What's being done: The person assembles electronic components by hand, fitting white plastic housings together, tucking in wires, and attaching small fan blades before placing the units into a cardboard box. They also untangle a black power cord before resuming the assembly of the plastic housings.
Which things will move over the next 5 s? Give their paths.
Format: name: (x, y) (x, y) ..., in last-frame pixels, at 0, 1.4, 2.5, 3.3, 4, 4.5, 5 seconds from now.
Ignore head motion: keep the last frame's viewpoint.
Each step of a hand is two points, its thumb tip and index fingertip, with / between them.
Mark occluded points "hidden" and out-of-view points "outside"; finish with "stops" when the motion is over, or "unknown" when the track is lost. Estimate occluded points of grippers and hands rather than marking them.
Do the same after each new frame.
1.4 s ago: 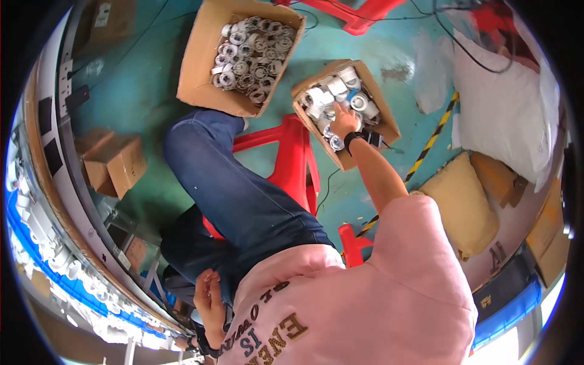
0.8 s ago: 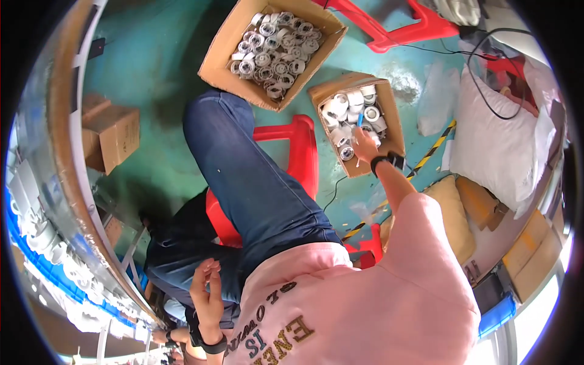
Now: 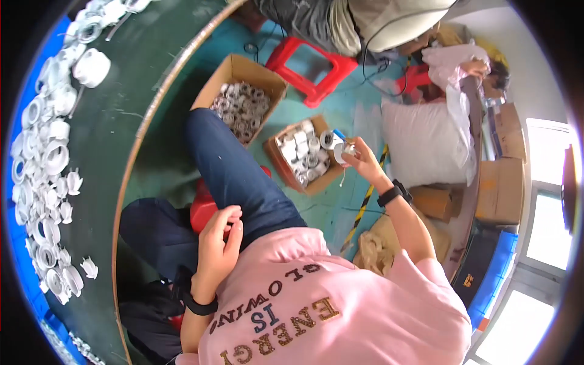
white fan housing with wire and blades: (345, 152) (106, 138) (110, 264) (95, 262) (107, 262) stops
white plastic ring cover: hidden (57, 134) (57, 134) (40, 145) (96, 212) (117, 232) (112, 233)
white fan housing with blue battery: (329, 140) (123, 24) stops
left hand: (237, 223)/(237, 210) (116, 166)/(100, 141) (76, 271)/(90, 218) (80, 265)/(87, 233) (88, 267)/(99, 237) (92, 251)/(105, 231) (88, 259)/(100, 235)
right hand: (343, 155)/(345, 144) (101, 96)/(112, 119) (115, 251)/(85, 237) (43, 159)/(33, 164) (104, 234)/(77, 204) (96, 243)/(91, 223) (84, 231)/(95, 219)

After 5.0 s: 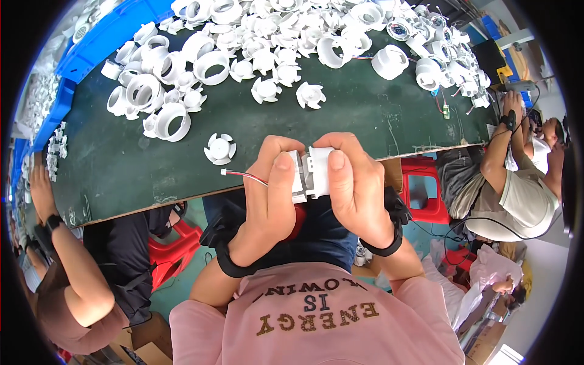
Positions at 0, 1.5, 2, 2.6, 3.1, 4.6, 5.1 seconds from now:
white fan housing with wire and blades: (292, 176) (366, 122) (346, 129) (349, 89) (335, 189) (99, 176) (82, 161)
white plastic ring cover: (319, 172) (348, 110) (331, 124) (312, 92) hidden hidden hidden
white wired fan housing: (390, 62) (390, 62) (390, 62) (390, 62) (390, 62) (384, 64) (402, 124)
white outer shell with tab: hidden hidden outside outside (299, 192) (103, 176) (88, 161)
left hand: (281, 154)/(299, 155) (229, 74)/(214, 26) outside/(134, 1) unknown
right hand: (338, 150)/(323, 147) (348, 146)/(367, 96) (338, 148)/(351, 101) (336, 128)/(348, 73) (319, 227)/(340, 142) (382, 79)/(400, 58) (387, 134)/(403, 112)

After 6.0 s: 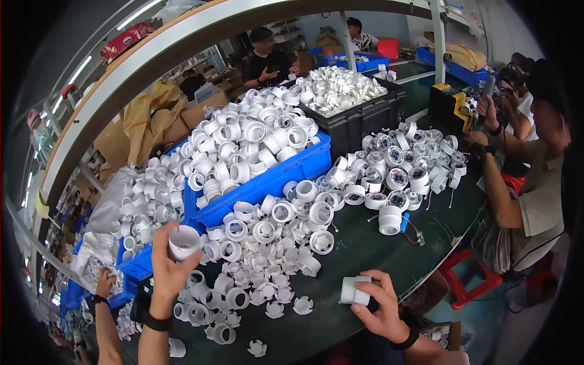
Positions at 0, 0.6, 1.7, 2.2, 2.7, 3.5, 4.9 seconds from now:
white fan housing with blue battery: (390, 220) (390, 220) (390, 220) (390, 220) (381, 218) (376, 273) (358, 298)
white wired fan housing: (356, 291) (317, 363) outside (242, 360) (182, 344) stops
white outer shell with tab: (184, 243) (296, 363) outside (240, 359) (185, 344) (180, 345) (180, 345)
left hand: (199, 255)/(179, 225) outside/(270, 326) outside/(292, 353) (236, 361)/(224, 344) (175, 339)/(174, 339) (160, 225)/(154, 230) (316, 349)/(318, 320)
right hand: (352, 307)/(357, 287) outside/(320, 344) outside/(306, 348) (340, 327)/(338, 299) (372, 221)/(390, 203) (368, 294)/(390, 258) (363, 321)/(368, 280)

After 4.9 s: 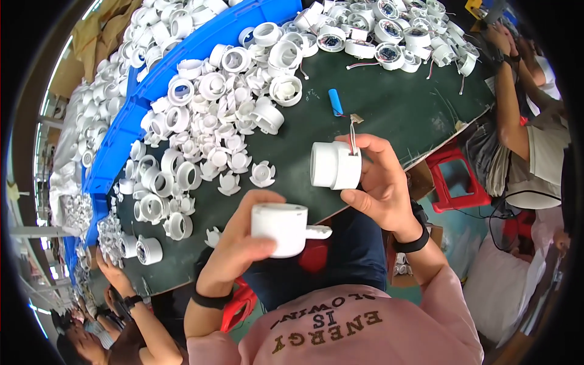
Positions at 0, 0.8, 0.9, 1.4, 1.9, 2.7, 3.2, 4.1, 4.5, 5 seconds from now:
white fan housing with blue battery: (336, 165) (326, 237) (325, 243) (308, 249) (221, 253) (123, 239) (125, 262) stops
white wired fan housing: (149, 250) (149, 250) (149, 250) (149, 250) (149, 250) (133, 259) (127, 262) hidden hidden hidden
white outer shell with tab: (151, 250) (151, 250) (151, 250) (151, 250) (151, 250) (134, 259) (128, 262) hidden hidden hidden
white outer shell with tab: (279, 229) (303, 237) (302, 243) (296, 248) (219, 252) (124, 240) (127, 262) stops
left hand: (276, 242)/(283, 196) (280, 196)/(322, 219) (276, 200)/(318, 214) (261, 241)/(290, 215) (209, 255)/(199, 232) (127, 236)/(122, 245) (135, 257)/(119, 255) (279, 240)/(268, 211) (282, 236)/(262, 204) (273, 232)/(253, 196)
right hand: (344, 201)/(350, 140) (334, 271)/(326, 211) (333, 279)/(324, 217) (316, 282)/(314, 219) (293, 273)/(283, 233) (360, 184)/(351, 172) (360, 175)/(352, 171) (328, 189)/(337, 182) (407, 235)/(409, 229) (399, 229)/(409, 236)

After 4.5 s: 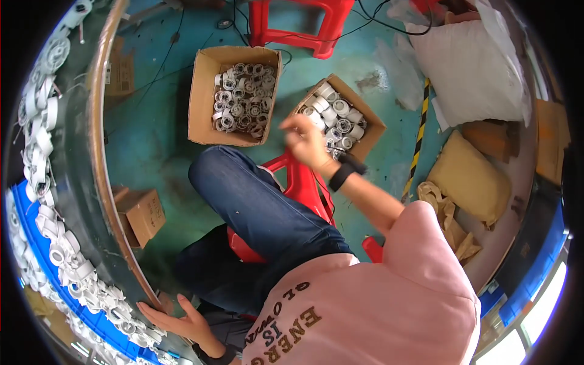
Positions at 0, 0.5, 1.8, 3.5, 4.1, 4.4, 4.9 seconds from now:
white wired fan housing: hidden hidden hidden (91, 181) (82, 204) (73, 195) (89, 162)
white wired fan housing: hidden hidden hidden (176, 107) (146, 103) (144, 105) (159, 122)
left hand: (175, 295)/(140, 302) (173, 295)/(135, 302) (177, 286)/(136, 306) (139, 278)/(105, 283) (121, 254)/(95, 272) (134, 288)/(104, 302) (177, 351)/(149, 355)
right hand: (293, 136)/(287, 129) (307, 114)/(327, 106) (307, 122)/(332, 112) (69, 209)/(58, 188) (72, 218)/(53, 212) (79, 222)/(64, 205) (74, 255)/(48, 220)

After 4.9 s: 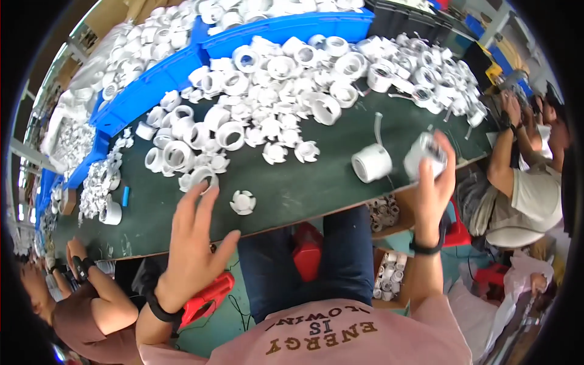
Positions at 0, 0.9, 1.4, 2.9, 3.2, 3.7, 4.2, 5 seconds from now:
white wired fan housing: (425, 158) (391, 145) (371, 141) (183, 191) (140, 196) (143, 187) stops
white wired fan housing: (371, 163) (371, 163) (371, 163) (371, 163) (362, 133) (410, 155) (356, 154) (325, 203)
white outer shell with tab: hidden (135, 71) (248, 108) (187, 192) (143, 195) (145, 189) stops
white outer shell with tab: hidden hidden hidden hidden hidden (172, 59) (162, 40) (345, 191)
left hand: (231, 232)/(215, 185) (133, 86)/(126, 82) (237, 143)/(225, 94) (164, 187)/(174, 180) (129, 179)/(123, 178) (174, 67)/(168, 58) (154, 34)/(158, 35) (330, 171)/(339, 160)
right hand: (420, 157)/(434, 134) (387, 141)/(409, 123) (373, 157)/(390, 122) (359, 169)/(365, 127) (369, 136)/(373, 104) (404, 119)/(410, 97) (395, 106)/(383, 91) (377, 174)/(358, 172)

